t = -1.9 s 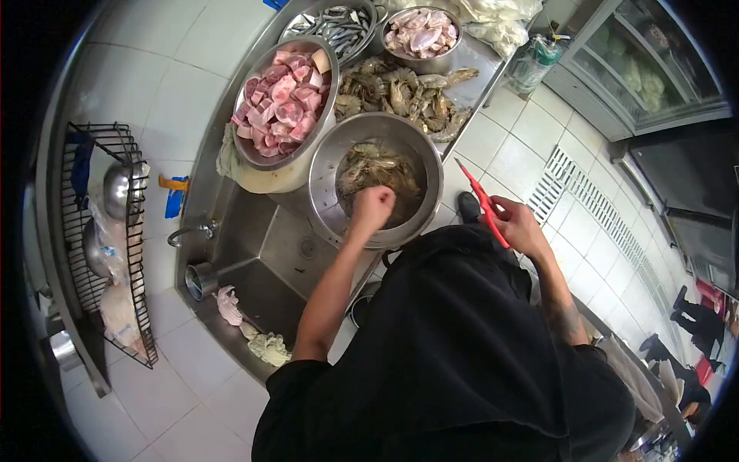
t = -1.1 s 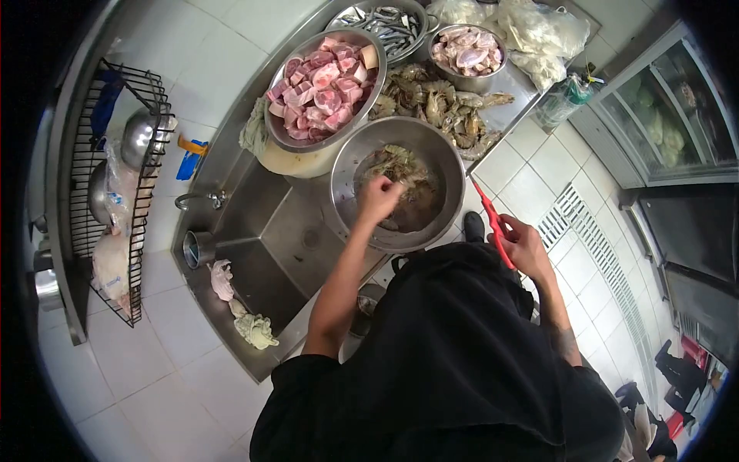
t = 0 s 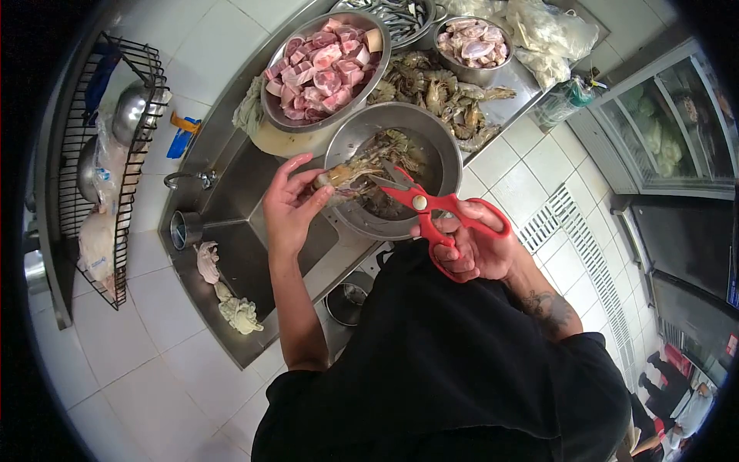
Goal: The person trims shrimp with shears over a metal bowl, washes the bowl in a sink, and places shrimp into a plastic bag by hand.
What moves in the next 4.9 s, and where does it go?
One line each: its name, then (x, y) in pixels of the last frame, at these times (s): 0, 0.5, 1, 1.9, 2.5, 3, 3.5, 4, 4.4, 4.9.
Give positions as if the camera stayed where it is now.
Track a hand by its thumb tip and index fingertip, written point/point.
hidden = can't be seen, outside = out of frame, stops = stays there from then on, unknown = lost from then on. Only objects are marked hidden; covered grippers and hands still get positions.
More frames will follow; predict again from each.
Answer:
red-handled kitchen shears: (436, 208) (447, 212) (442, 222) (481, 217) (485, 221) (482, 216) (470, 207) (426, 204) (427, 214) (438, 217)
raw whole shrimp: (345, 177) (344, 175) (360, 197) (405, 99) hidden hidden hidden hidden hidden hidden
raw whole shrimp: hidden hidden hidden hidden hidden (422, 151) (377, 161) (343, 177) (345, 188) (353, 189)
left hand: (330, 189)/(309, 155) (322, 189)/(299, 155) (346, 209)/(328, 163) (386, 105)/(382, 88) (420, 177)/(421, 177) (417, 160)/(411, 143) (371, 156)/(366, 155) (337, 186)/(330, 178) (335, 195)/(330, 185) (344, 196)/(339, 186)
right hand: (466, 195)/(420, 235) (461, 217)/(436, 233) (442, 234)/(426, 231) (480, 231)/(484, 224) (484, 235)/(489, 224) (483, 231)/(484, 220) (480, 216)/(462, 220) (433, 208)/(413, 217) (431, 220)/(422, 233) (457, 218)/(435, 236)

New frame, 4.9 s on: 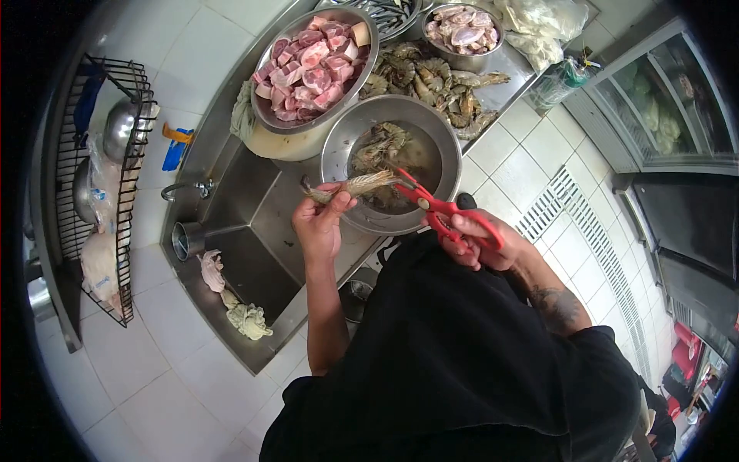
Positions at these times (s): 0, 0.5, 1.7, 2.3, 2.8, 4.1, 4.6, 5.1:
red-handled kitchen shears: (440, 209) (475, 194) (478, 184) (488, 192) (469, 195) (497, 192) (494, 195) (487, 193)
raw whole shrimp: (351, 187) (365, 172) hidden hidden hidden hidden hidden hidden
raw whole shrimp: hidden hidden (381, 136) (387, 134) (359, 145) hidden hidden hidden
left hand: (342, 195)/(337, 184) (350, 177)/(352, 174) (299, 219)/(295, 218) (394, 134)/(385, 132) (337, 159)/(335, 146) (402, 145)/(406, 144) (394, 144)/(405, 134) (381, 152)/(382, 142)
right hand: (460, 210)/(438, 229) (484, 198)/(469, 213) (481, 193)/(473, 201) (489, 204)/(481, 207) (477, 204)/(461, 209) (503, 200)/(493, 213) (497, 204)/(487, 214) (491, 203)/(481, 212)

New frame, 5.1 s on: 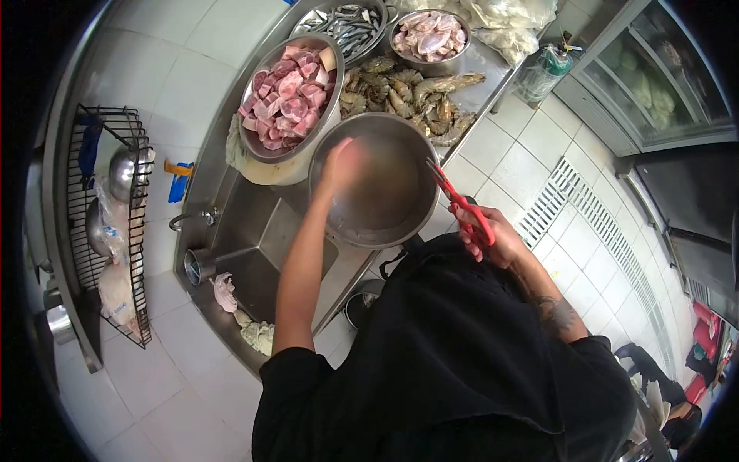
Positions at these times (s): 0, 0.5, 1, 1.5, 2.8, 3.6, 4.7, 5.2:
red-handled kitchen shears: (458, 200) (447, 203) (457, 202) (408, 213) (412, 220) (460, 204) (437, 206) (418, 210)
raw whole shrimp: hidden hidden (359, 156) (328, 189) (324, 205) hidden hidden hidden
raw whole shrimp: hidden hidden hidden hidden hidden hidden (364, 182) (311, 199)
left hand: (363, 170)/(362, 160) (406, 168)/(399, 155) (353, 156)/(351, 148) (316, 200)/(305, 188) (307, 217)/(303, 204) (384, 177)/(386, 175) (352, 188)/(348, 182) (291, 197)/(285, 190)
right hand: (461, 209)/(455, 219) (449, 215)/(440, 218) (459, 213)/(450, 214) (418, 213)/(404, 234) (416, 233)/(412, 243) (458, 215)/(457, 224) (437, 220)/(434, 222) (434, 209)/(415, 231)

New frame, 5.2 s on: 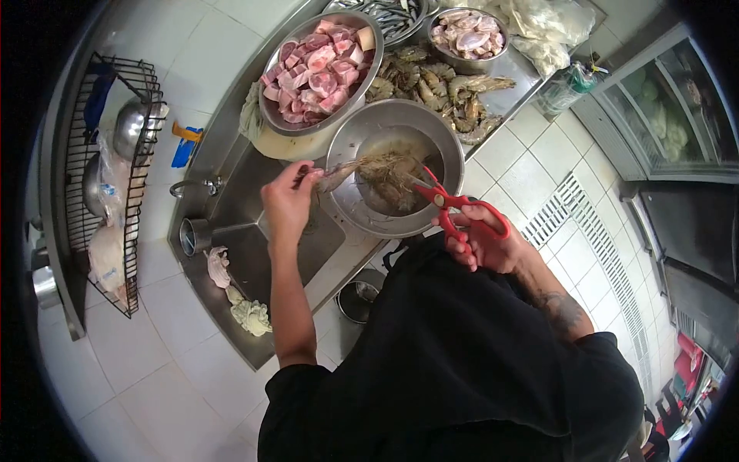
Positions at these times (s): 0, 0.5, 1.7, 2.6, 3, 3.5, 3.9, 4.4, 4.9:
red-handled kitchen shears: (450, 203) (410, 212) (431, 134) (501, 183) (501, 177) (494, 182) (467, 194) (427, 205) (438, 213)
raw whole shrimp: (335, 178) (326, 210) (334, 213) hidden hidden hidden hidden hidden hidden
raw whole shrimp: hidden hidden hidden hidden (386, 176) (376, 160) (350, 164) (351, 177) (330, 175)
left hand: (314, 173)/(309, 164) (294, 205)/(291, 192) (320, 203)/(314, 193) (390, 162)/(392, 162) (376, 166)/(377, 165) (372, 170)/(366, 151) (341, 166)/(330, 149) (339, 183)/(329, 166) (309, 180)/(300, 164)
right hand: (467, 204)/(443, 225) (423, 208)/(412, 235) (421, 172)/(421, 130) (502, 201)/(509, 177) (504, 196)/(510, 173) (498, 206)/(504, 180) (474, 206)/(456, 204) (436, 211)/(411, 227) (452, 215)/(427, 239)

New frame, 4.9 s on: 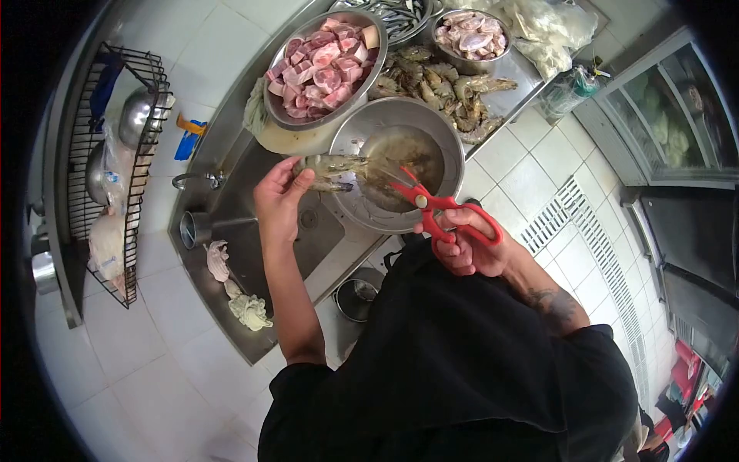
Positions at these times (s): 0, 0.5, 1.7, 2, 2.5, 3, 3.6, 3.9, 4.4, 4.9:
red-handled kitchen shears: (436, 206) (460, 203) (476, 192) (455, 196) (436, 205) (442, 203) (446, 202) (447, 202) (461, 192) (438, 206)
raw whole shrimp: (331, 167) (371, 154) hidden hidden hidden hidden hidden hidden hidden hidden
raw whole shrimp: hidden hidden (382, 179) (347, 167) (372, 177) (383, 166) (385, 159) (387, 159) (380, 146) (351, 149)
left hand: (311, 172)/(302, 156) (355, 149)/(348, 136) (377, 172)/(383, 165) (338, 171)/(330, 168) (363, 195)/(364, 181) (379, 182)/(376, 170) (387, 184)/(382, 160) (383, 177)/(380, 163) (376, 151)/(373, 139) (337, 153)/(331, 140)
right hand: (450, 207)/(425, 232) (464, 206)/(448, 223) (476, 203)/(465, 208) (455, 209)/(445, 215) (434, 215)/(433, 224) (440, 216)/(437, 222) (442, 215)/(438, 219) (444, 214)/(438, 218) (457, 199)/(450, 205) (441, 213)/(431, 223)

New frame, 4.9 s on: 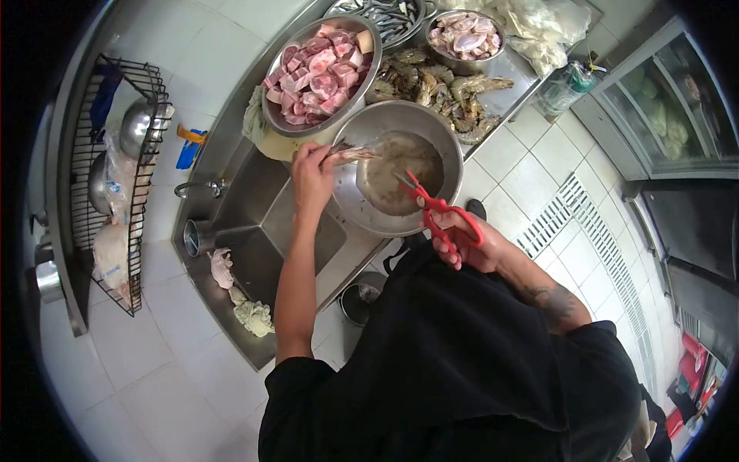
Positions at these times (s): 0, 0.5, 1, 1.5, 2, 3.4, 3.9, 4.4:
red-handled kitchen shears: (436, 207) (411, 199) (427, 209) (362, 151) (395, 132) (186, 82) (98, 109) hidden
raw whole shrimp: (349, 154) (337, 176) (318, 175) (337, 179) (278, 196) hidden hidden hidden
left hand: (335, 158)/(329, 145) (316, 178)/(308, 163) (294, 178)/(286, 165) (321, 180)/(314, 166) (255, 204)/(247, 194) (234, 333)/(236, 324) (295, 281)/(290, 279) unknown
right hand: (439, 214)/(430, 224) (415, 203)/(404, 222) (425, 226)/(426, 235) (357, 179)/(354, 137) (410, 144)/(406, 113) (236, 62)/(188, 45) (95, 97)/(91, 99) unknown

